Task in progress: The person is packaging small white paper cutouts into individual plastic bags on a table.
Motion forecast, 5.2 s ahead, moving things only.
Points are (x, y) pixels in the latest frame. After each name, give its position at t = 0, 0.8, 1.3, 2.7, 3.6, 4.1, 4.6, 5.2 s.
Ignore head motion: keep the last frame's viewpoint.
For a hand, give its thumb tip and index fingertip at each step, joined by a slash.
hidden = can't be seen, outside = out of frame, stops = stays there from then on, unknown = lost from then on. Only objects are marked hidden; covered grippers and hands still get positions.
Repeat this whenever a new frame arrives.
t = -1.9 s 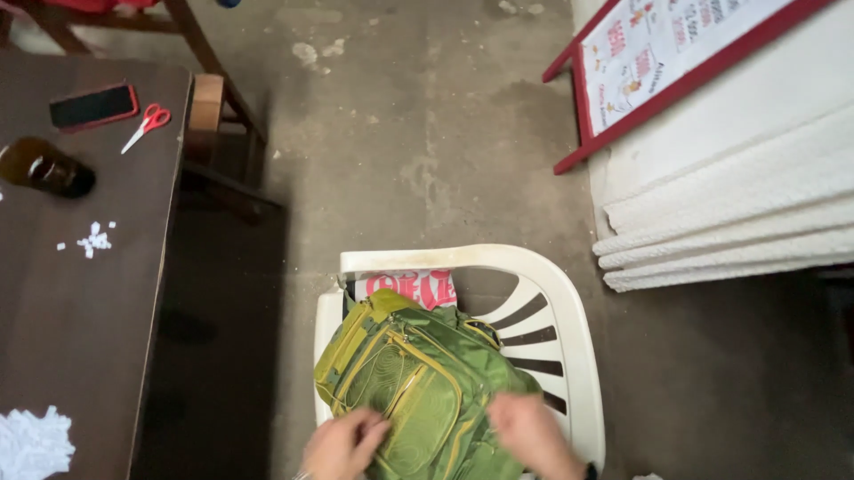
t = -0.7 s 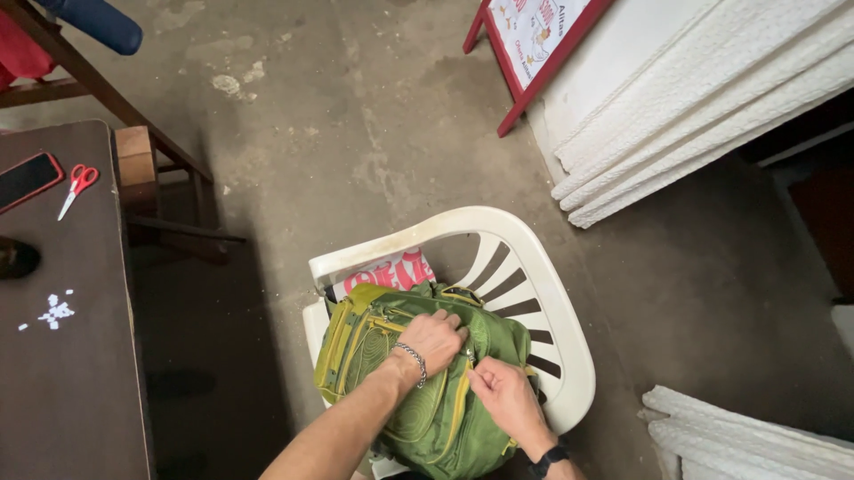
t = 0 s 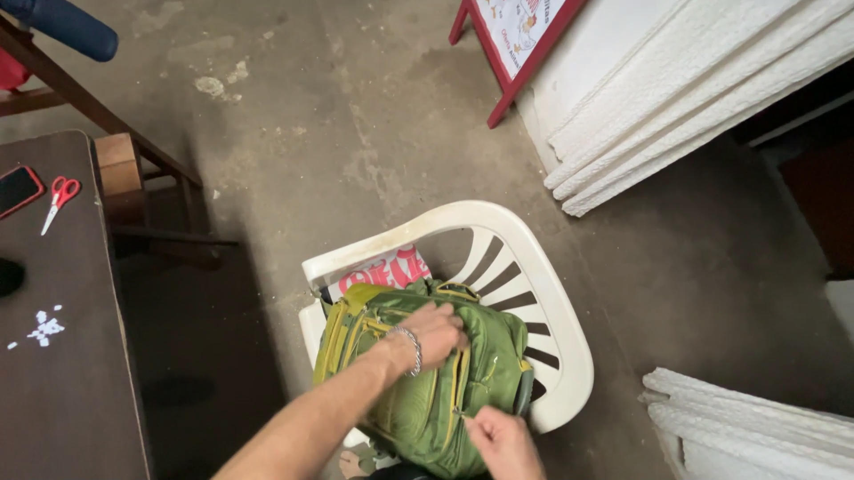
green backpack: (424, 384) (420, 384) (411, 378) (423, 353) (422, 372) (422, 358) (436, 359) (406, 398)
light blue soft bundle: hidden (398, 381) (396, 417) (417, 417) (394, 448) (395, 423) (413, 419) (403, 394)
folded stack of plastic bags: hidden hidden hidden hidden hidden hidden (405, 338) (343, 466)
crinkled clear plastic wrapper: hidden hidden hidden hidden hidden hidden (404, 335) (341, 464)
left hand: (438, 354)/(460, 352) (306, 413)/(325, 407) (328, 421)/(313, 438) (423, 398)/(398, 398) (359, 389)/(354, 373) (381, 368)/(374, 381) (394, 359)/(391, 345) (325, 463)/(311, 439)
right hand: (458, 439)/(471, 453) (390, 403)/(392, 365) (401, 439)/(408, 400) (374, 370)/(378, 379) (399, 408)/(396, 419) (404, 422)/(384, 394) (417, 401)/(408, 390) (375, 367)/(377, 374)

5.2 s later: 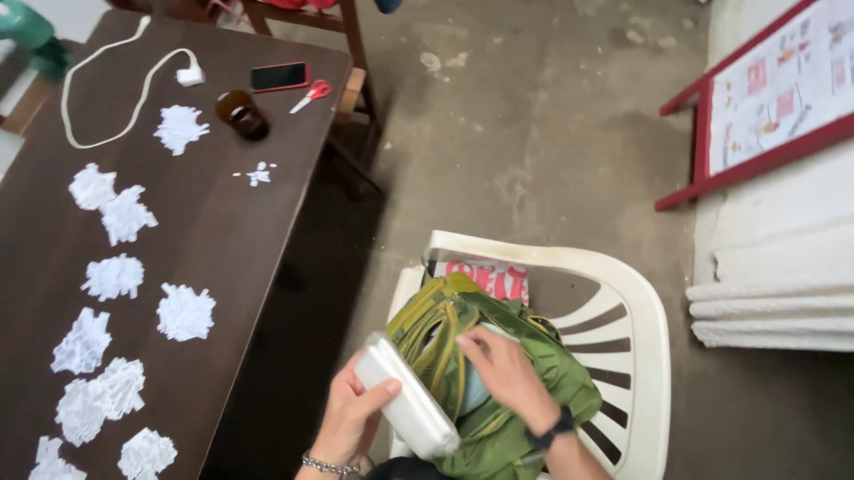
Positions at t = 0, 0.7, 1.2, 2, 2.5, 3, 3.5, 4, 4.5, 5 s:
green backpack: (487, 380) (300, 454) (300, 454) hidden hidden hidden hidden hidden hidden hidden
folded stack of plastic bags: (407, 397) outside outside outside outside outside (44, 387) (106, 351) (152, 341) (60, 389)
crinkled clear plastic wrapper: (407, 395) outside outside outside outside outside outside outside outside outside
left hand: (398, 384)/(393, 361) outside outside outside outside outside (10, 415)/outside outside outside (52, 399)/(64, 376)
right hand: (466, 342)/(462, 350) outside outside outside outside outside (72, 359)/(80, 351) (107, 335)/(112, 334) (152, 334)/(165, 331) (44, 357)/(71, 374)

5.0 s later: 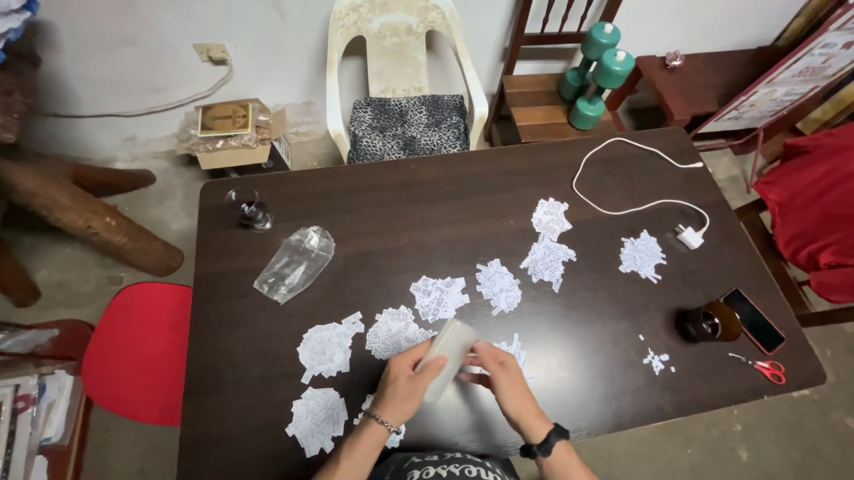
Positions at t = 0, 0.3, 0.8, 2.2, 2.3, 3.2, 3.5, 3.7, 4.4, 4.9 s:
folded stack of plastic bags: (447, 357) (459, 378) (464, 376) (455, 385) (453, 384) (458, 374) (465, 387) (464, 388) (512, 337) (518, 339)
left hand: (442, 362)/(449, 342) (445, 366)/(448, 388) (456, 368)/(450, 374) (428, 375)/(426, 374) (425, 378)/(423, 372) (445, 347)/(414, 372) (446, 362)/(422, 374) (432, 353)/(427, 364) (428, 438)/(431, 449) (424, 433)/(428, 448)
right hand: (480, 345)/(455, 350) (470, 357)/(453, 354) (464, 361)/(453, 358) (476, 384)/(473, 367) (477, 379)/(480, 364) (500, 363)/(470, 350) (487, 369)/(470, 361) (488, 371)/(471, 362) (535, 328)/(518, 328) (540, 331)/(527, 320)

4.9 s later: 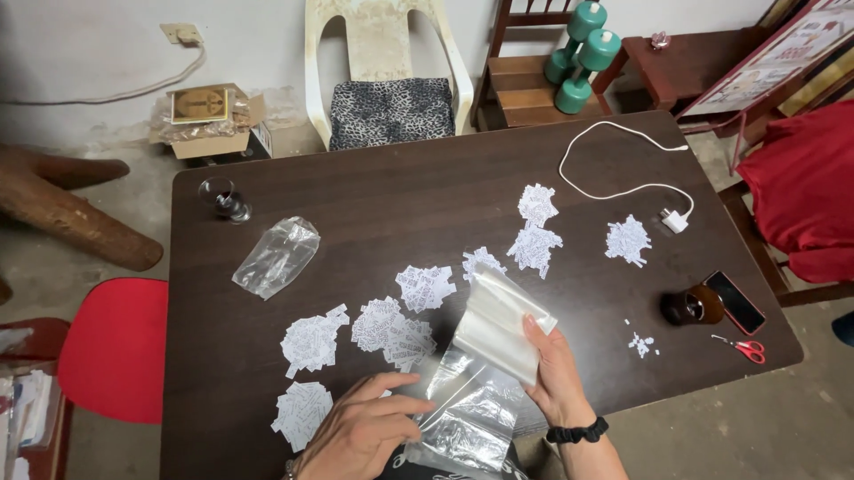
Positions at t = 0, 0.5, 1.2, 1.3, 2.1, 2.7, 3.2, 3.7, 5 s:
folded stack of plastic bags: (504, 327) (503, 332) (478, 367) (484, 363) (528, 334) (596, 320) (558, 358) (572, 350) (567, 356)
long clear plastic bag: (467, 411) (471, 411) (473, 408) (480, 435) (501, 413) (467, 391) (444, 394) (449, 377) (421, 395)
left hand: (409, 426)/(414, 441) (407, 428)/(414, 441) (437, 408)/(429, 414) (438, 424)/(443, 434) outside outside outside (437, 403)/(457, 405) (409, 397)/(409, 389)
right hand: (526, 319)/(514, 307) (527, 323)/(513, 316) (508, 354)/(489, 347) (516, 349)/(499, 341) (554, 327)/(537, 322) (623, 322)/(614, 321) (580, 350)/(575, 351) (574, 352)/(583, 319) (467, 345)/(449, 336)

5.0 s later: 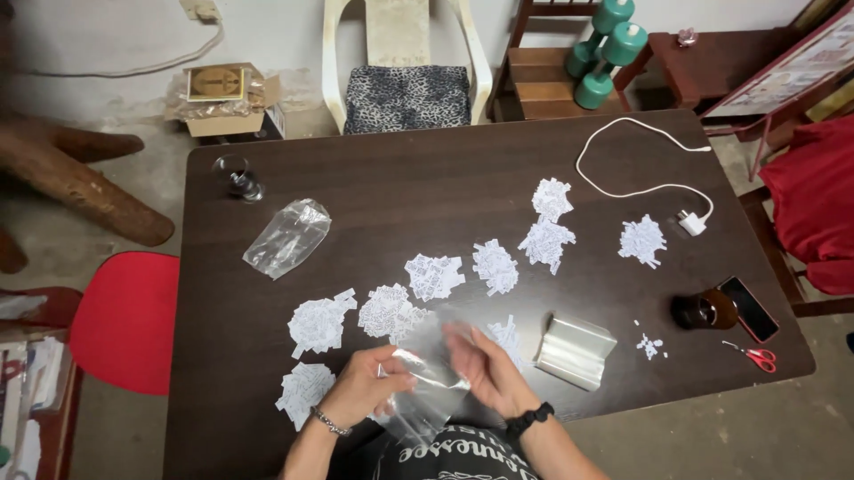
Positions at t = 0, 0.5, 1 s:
long clear plastic bag: (427, 380) (447, 351) (407, 381)
left hand: (415, 381)/(415, 373) (361, 374)/(370, 375) (327, 382)/(338, 387)
right hand: (475, 333)/(456, 324) (501, 321)/(497, 319) (479, 345)/(485, 366)

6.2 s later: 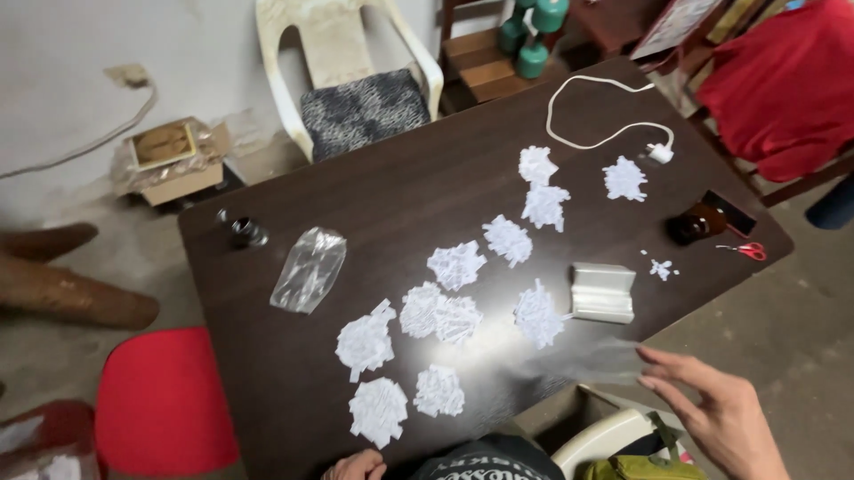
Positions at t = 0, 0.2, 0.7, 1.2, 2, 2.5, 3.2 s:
long clear plastic bag: (580, 363) (577, 396) (588, 398) (569, 405) (499, 430) (471, 448) (464, 463)
pile of white paper cutouts: (379, 411) (379, 411) (374, 418) (369, 432) (358, 426) stops
left hand: (380, 470)/(381, 469) (383, 450)/(374, 437) (404, 419)/(403, 404) (398, 433)/(329, 432) (377, 436)/(364, 408) (355, 467)/(339, 405) (366, 448)/(354, 403)
right hand: (645, 387)/(640, 357) (639, 418)/(635, 410) (650, 405)/(641, 402) (631, 401)/(623, 398) (559, 440)/(556, 433) (525, 467)/(523, 460) outside

